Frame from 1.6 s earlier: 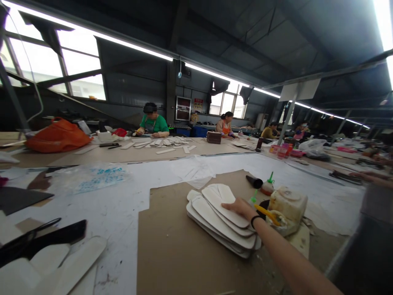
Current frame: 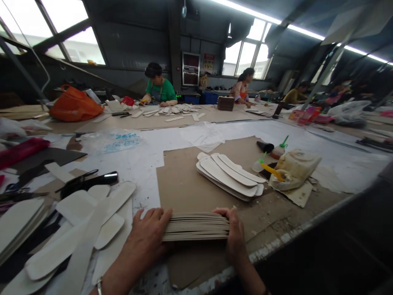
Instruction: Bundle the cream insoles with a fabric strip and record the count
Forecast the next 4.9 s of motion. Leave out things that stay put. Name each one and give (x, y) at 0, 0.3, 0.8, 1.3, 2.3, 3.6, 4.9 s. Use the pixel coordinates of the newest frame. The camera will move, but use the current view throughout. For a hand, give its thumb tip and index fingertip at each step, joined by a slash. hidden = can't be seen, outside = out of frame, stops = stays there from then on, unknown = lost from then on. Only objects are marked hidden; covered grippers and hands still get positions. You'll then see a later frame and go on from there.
stack of cream insoles: (193, 226) (187, 222) (196, 235) (203, 240) (193, 243) (202, 250) (196, 253)
left hand: (163, 238)/(170, 215) (165, 234)/(165, 217) (172, 248)/(167, 226) (191, 260)/(192, 232) (184, 257)/(184, 235) (185, 257)/(189, 236) (184, 257)/(191, 236)
right hand: (233, 214)/(215, 216) (211, 225)/(215, 213) (238, 218)/(231, 220) (243, 227)/(230, 224) (247, 280)/(243, 255) (251, 285)/(251, 257) unknown

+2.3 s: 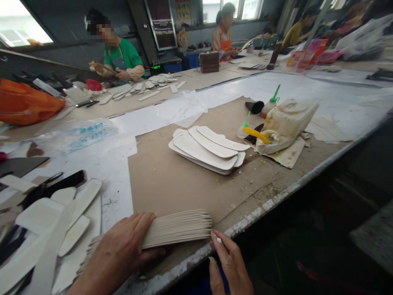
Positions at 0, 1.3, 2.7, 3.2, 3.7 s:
stack of cream insoles: (166, 229) (168, 239) stops
right hand: (217, 261)/(212, 237) (220, 267)/(221, 238) unknown

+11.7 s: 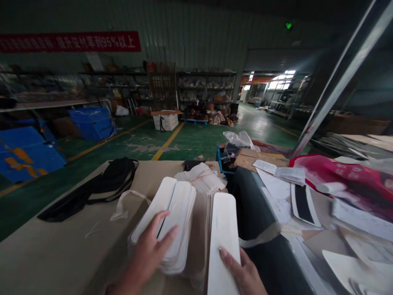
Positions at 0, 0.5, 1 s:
stack of cream insoles: (223, 239) (201, 216) (202, 215)
stack of cream insoles: (157, 215) (153, 210) (151, 209)
left hand: (177, 224)/(170, 214) (157, 205)/(157, 203) (156, 205)/(158, 203)
right hand: (225, 246)/(220, 243) (199, 213)/(199, 219) (197, 217)/(202, 220)

